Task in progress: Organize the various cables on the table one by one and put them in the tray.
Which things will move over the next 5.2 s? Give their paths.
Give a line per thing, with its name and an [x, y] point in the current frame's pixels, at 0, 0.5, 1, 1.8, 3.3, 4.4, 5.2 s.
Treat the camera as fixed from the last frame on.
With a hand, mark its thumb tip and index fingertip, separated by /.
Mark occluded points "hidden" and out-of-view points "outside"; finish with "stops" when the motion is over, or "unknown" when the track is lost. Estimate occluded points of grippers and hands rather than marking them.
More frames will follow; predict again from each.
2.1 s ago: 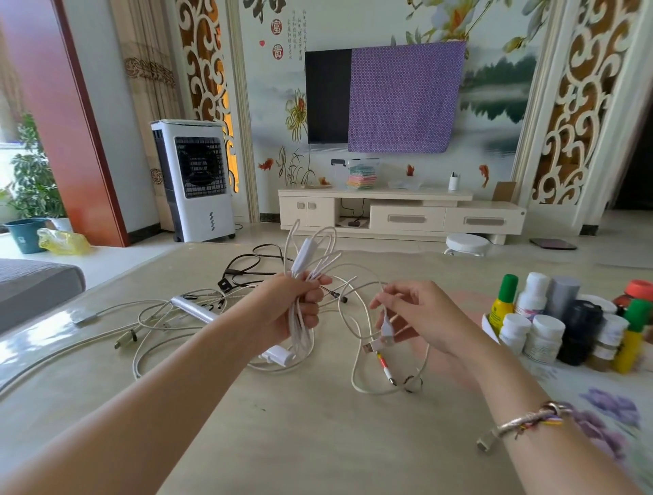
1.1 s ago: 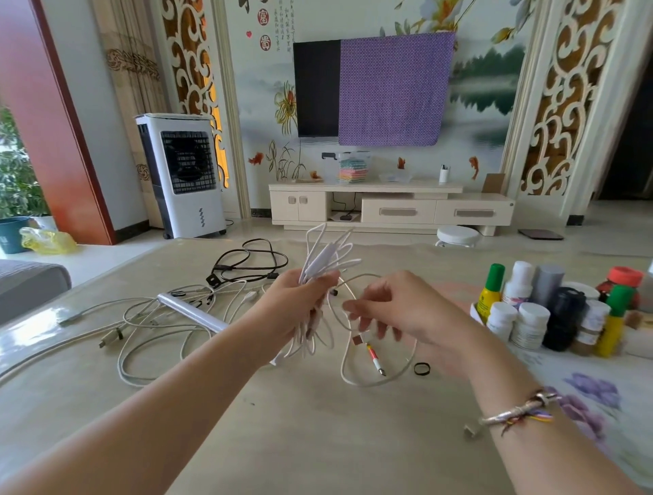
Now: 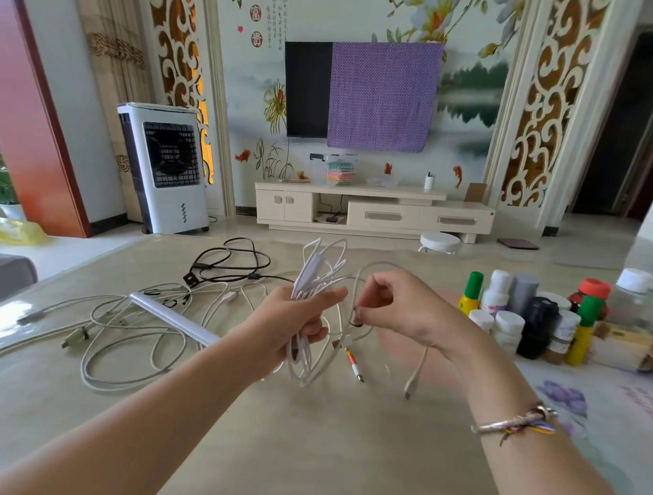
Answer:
white light bar with cord: [306, 301] [304, 304] [274, 269] [301, 295] [355, 305] [322, 303] [342, 299]
black elastic hair tie: [356, 316] [343, 302] [318, 296] [341, 258] [355, 270] [304, 273] [312, 285]
plain white charging cable: [393, 267] [340, 392] stops
left hand: [348, 294]/[332, 298] [349, 301]/[337, 303] [307, 277]/[294, 278] [341, 297]/[334, 293] [352, 270]/[345, 269] [295, 258]/[282, 266] [295, 278]/[275, 287]
right hand: [354, 315]/[360, 309] [341, 292]/[350, 283] [343, 304]/[339, 315] [350, 235]/[327, 221] [339, 281]/[356, 287] [326, 306]/[319, 302] [328, 279]/[326, 272]

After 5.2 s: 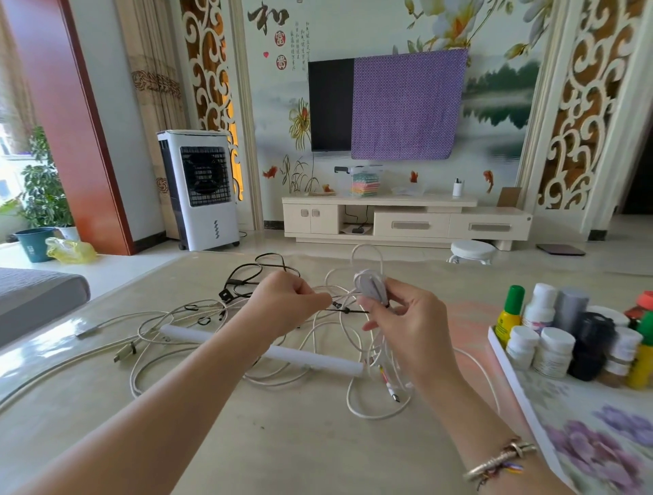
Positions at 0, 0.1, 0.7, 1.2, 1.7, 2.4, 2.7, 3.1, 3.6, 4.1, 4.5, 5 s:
white light bar with cord: [374, 316] [381, 320] [362, 321] [376, 318] [463, 316] outside outside outside [570, 281] [494, 308] [476, 347] [476, 369]
black elastic hair tie: [348, 309] [352, 308] [368, 307] [390, 308] [501, 296] outside hidden hidden hidden [504, 273] [482, 318] hidden
left hand: [326, 295]/[307, 305] [324, 298]/[306, 304] [360, 310]/[368, 314] [313, 392]/[320, 339] [319, 293]/[335, 292] [536, 316]/[531, 315] [640, 245]/[579, 252] outside outside/[612, 352] [492, 381]/[495, 314] [495, 337]/[484, 315] [463, 330]/[476, 334]
right hand: [359, 297]/[358, 290] [361, 291]/[363, 281] [359, 286]/[365, 296] [384, 283]/[393, 295] [495, 262]/[499, 275] outside outside outside [579, 220]/[595, 199] [490, 250]/[502, 246] [462, 301]/[459, 283] [632, 442]/[599, 419]

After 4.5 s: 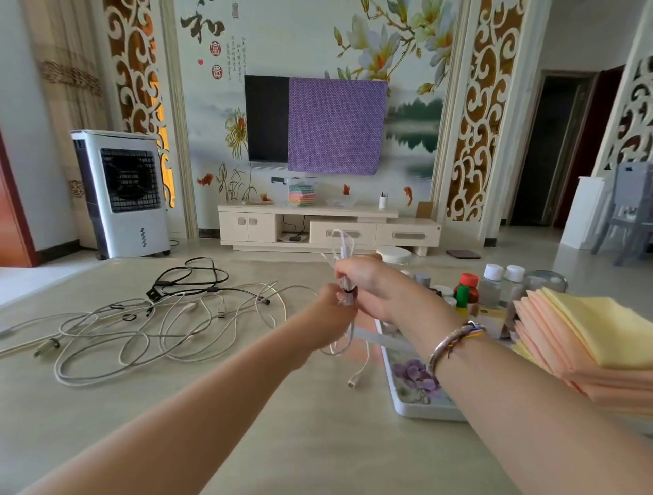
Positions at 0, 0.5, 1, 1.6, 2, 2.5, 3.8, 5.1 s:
white light bar with cord: [345, 311] [348, 328] [322, 321] [397, 338] [424, 340] [426, 357] [462, 387] [458, 377]
black elastic hair tie: [349, 291] hidden hidden hidden [402, 299] hidden hidden [442, 360]
left hand: [354, 301]/[351, 289] [340, 302]/[347, 303] [313, 288]/[303, 298] [374, 312]/[375, 311] [409, 292]/[400, 302] [451, 322]/[434, 329] [498, 401]/[480, 399] [586, 395]/[574, 397]
right hand: [335, 280]/[338, 269] [434, 363]/[424, 354] [456, 354]/[458, 354] [514, 339]/[510, 314] [533, 378]/[524, 368] [533, 399]/[521, 388] [613, 402]/[621, 411] outside

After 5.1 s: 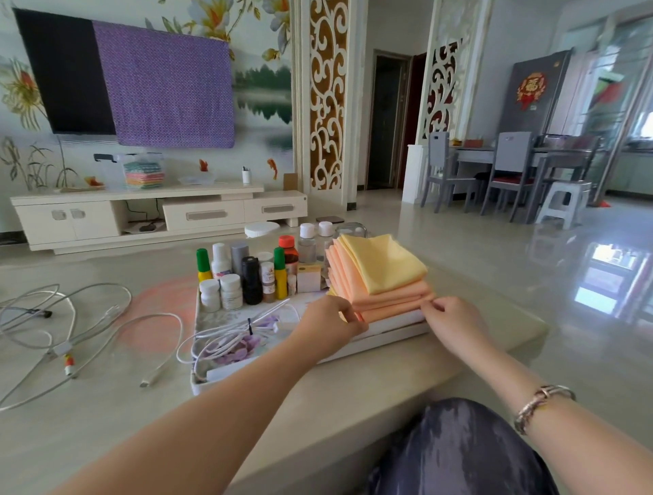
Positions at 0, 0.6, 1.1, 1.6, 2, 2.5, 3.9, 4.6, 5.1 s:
white light bar with cord: [245, 342] [230, 341] stops
plain white charging cable: [66, 380] [66, 380] [66, 380] [66, 380] [66, 380] [91, 337] outside outside outside
left hand: [367, 321]/[356, 326] [361, 323]/[354, 330] [320, 313]/[323, 315] [7, 345]/[19, 349] outside [4, 406]/outside outside outside outside
right hand: [423, 301]/[424, 320] [414, 306]/[439, 303] [385, 303]/[390, 315] [100, 336]/[106, 339] [95, 331]/[71, 331] [172, 323]/[157, 322] [28, 367]/[29, 367] outside outside

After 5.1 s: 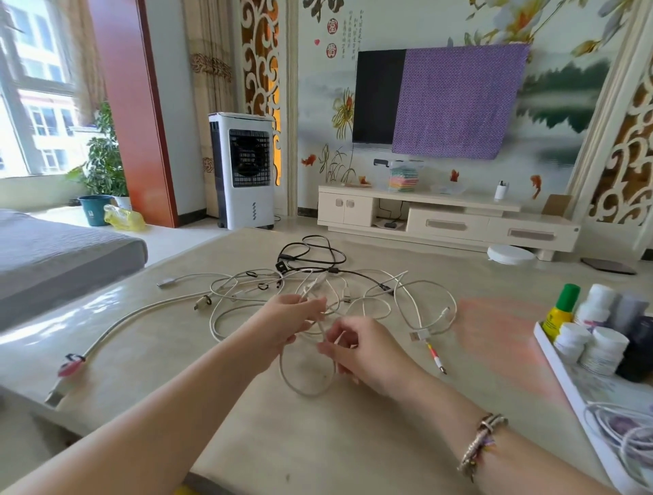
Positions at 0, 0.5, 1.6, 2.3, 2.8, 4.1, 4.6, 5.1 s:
plain white charging cable: [311, 352] [295, 331] [308, 323] [312, 325] [291, 339] [324, 322] [331, 305] [354, 305]
left hand: [329, 300]/[326, 311] [299, 272]/[312, 282] [311, 282]/[319, 276] [313, 275]/[329, 286] [338, 279]/[332, 287] [363, 288]/[350, 292] [336, 271]/[361, 275] [366, 278]/[365, 279]
right hand: [317, 343]/[327, 348] [356, 310]/[353, 314] [360, 325]/[353, 315] [372, 297]/[354, 299] [371, 318]/[366, 298] [329, 314]/[351, 344] [314, 339]/[344, 288] [352, 314]/[359, 314]

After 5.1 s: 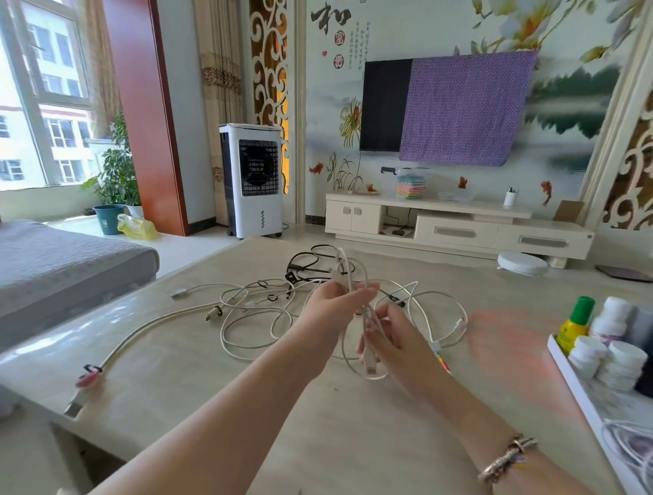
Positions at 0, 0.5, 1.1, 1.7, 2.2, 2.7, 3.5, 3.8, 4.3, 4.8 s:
plain white charging cable: [363, 316] [431, 343] [606, 357] [615, 414] outside stops
white cable with red and yellow tape: [431, 316] [431, 316] [431, 316] [431, 316] [431, 316] [430, 315] [414, 308] [406, 329] [415, 351] [388, 359]
left hand: [377, 291]/[375, 292] [457, 310]/[462, 317] outside outside [556, 338]/[556, 355] [359, 329]/[379, 329] [401, 305]/[406, 311] [339, 277]/[351, 281] [379, 335]/[393, 343] [399, 358]/[404, 357]
right hand: [362, 326]/[369, 327] [447, 379]/[451, 374] outside outside [627, 376]/[581, 363] [450, 346]/[435, 336] [405, 328]/[412, 337] [447, 342]/[441, 346] [411, 338]/[411, 331] [418, 315]/[399, 323]

